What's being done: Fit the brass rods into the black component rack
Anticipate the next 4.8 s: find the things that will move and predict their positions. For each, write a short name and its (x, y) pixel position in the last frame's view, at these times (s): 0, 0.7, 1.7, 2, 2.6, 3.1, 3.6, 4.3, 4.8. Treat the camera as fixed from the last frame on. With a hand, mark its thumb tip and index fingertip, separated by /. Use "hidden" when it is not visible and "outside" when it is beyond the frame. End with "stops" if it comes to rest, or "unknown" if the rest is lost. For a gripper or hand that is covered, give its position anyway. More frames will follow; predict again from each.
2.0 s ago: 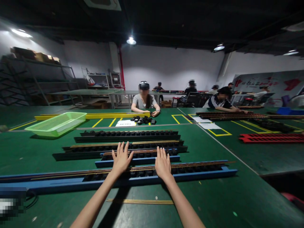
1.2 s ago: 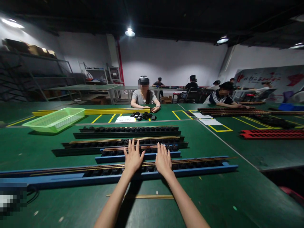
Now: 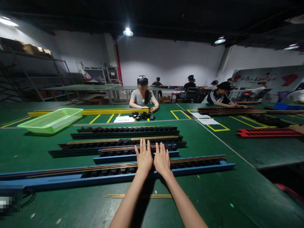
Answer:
left hand: (150, 151)/(149, 141) (152, 151)/(149, 140) (142, 153)/(137, 143) (145, 152)/(138, 143) (126, 152)/(122, 142) (116, 150)/(109, 143) (101, 150)/(99, 144) (100, 156)/(97, 151) (111, 158)/(110, 150)

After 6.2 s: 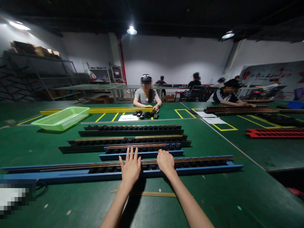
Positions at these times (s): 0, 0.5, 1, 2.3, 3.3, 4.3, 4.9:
left hand: (139, 158)/(138, 148) (147, 160)/(145, 150) (152, 161)/(150, 150) (156, 159)/(157, 163) (156, 159)/(157, 157) stops
right hand: (160, 153)/(159, 154) (160, 153)/(159, 154) (160, 153)/(159, 154) (159, 154)/(158, 154) (172, 152)/(169, 151) (179, 151)/(176, 148) (184, 150)/(184, 142)

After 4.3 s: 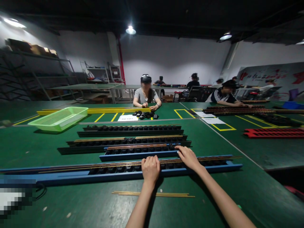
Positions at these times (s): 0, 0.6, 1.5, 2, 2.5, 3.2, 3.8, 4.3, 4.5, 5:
right hand: (180, 152)/(176, 148) (185, 150)/(184, 142) (192, 146)/(191, 142) (196, 145)/(194, 144) (201, 146)/(199, 145) (206, 147)/(205, 145) (212, 145)/(211, 146) (213, 144)/(214, 148) (212, 144)/(213, 148) (205, 144)/(209, 148)

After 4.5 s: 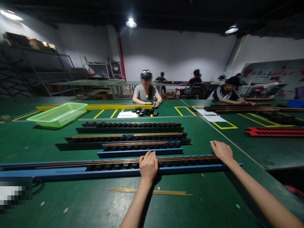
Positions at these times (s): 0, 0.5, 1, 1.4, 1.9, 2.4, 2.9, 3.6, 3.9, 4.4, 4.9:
right hand: (211, 142)/(212, 146) (205, 142)/(208, 146) (202, 143)/(204, 144) (195, 145)/(197, 144) (191, 147)/(192, 142) (184, 149)/(186, 144) (185, 148)/(185, 144) (179, 150)/(180, 146) (177, 149)/(179, 143) (175, 146)/(180, 138) (174, 148)/(177, 140)

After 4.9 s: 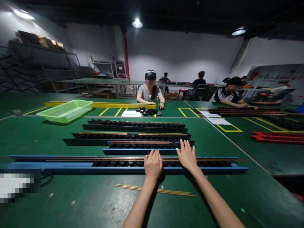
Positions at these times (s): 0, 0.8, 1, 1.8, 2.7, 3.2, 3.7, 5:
left hand: (159, 156)/(161, 151) (159, 157)/(161, 150) (159, 157)/(161, 150) (159, 158)/(160, 150) (157, 147)/(154, 137) (153, 144)/(151, 134) (148, 143)/(144, 135) (124, 141)/(120, 133)
right hand: (178, 149)/(181, 140) (168, 146)/(172, 136) (164, 145)/(166, 135) (159, 145)/(159, 137) (160, 146)/(159, 138) (160, 145)/(160, 137) (160, 146)/(160, 145) (158, 148)/(160, 153)

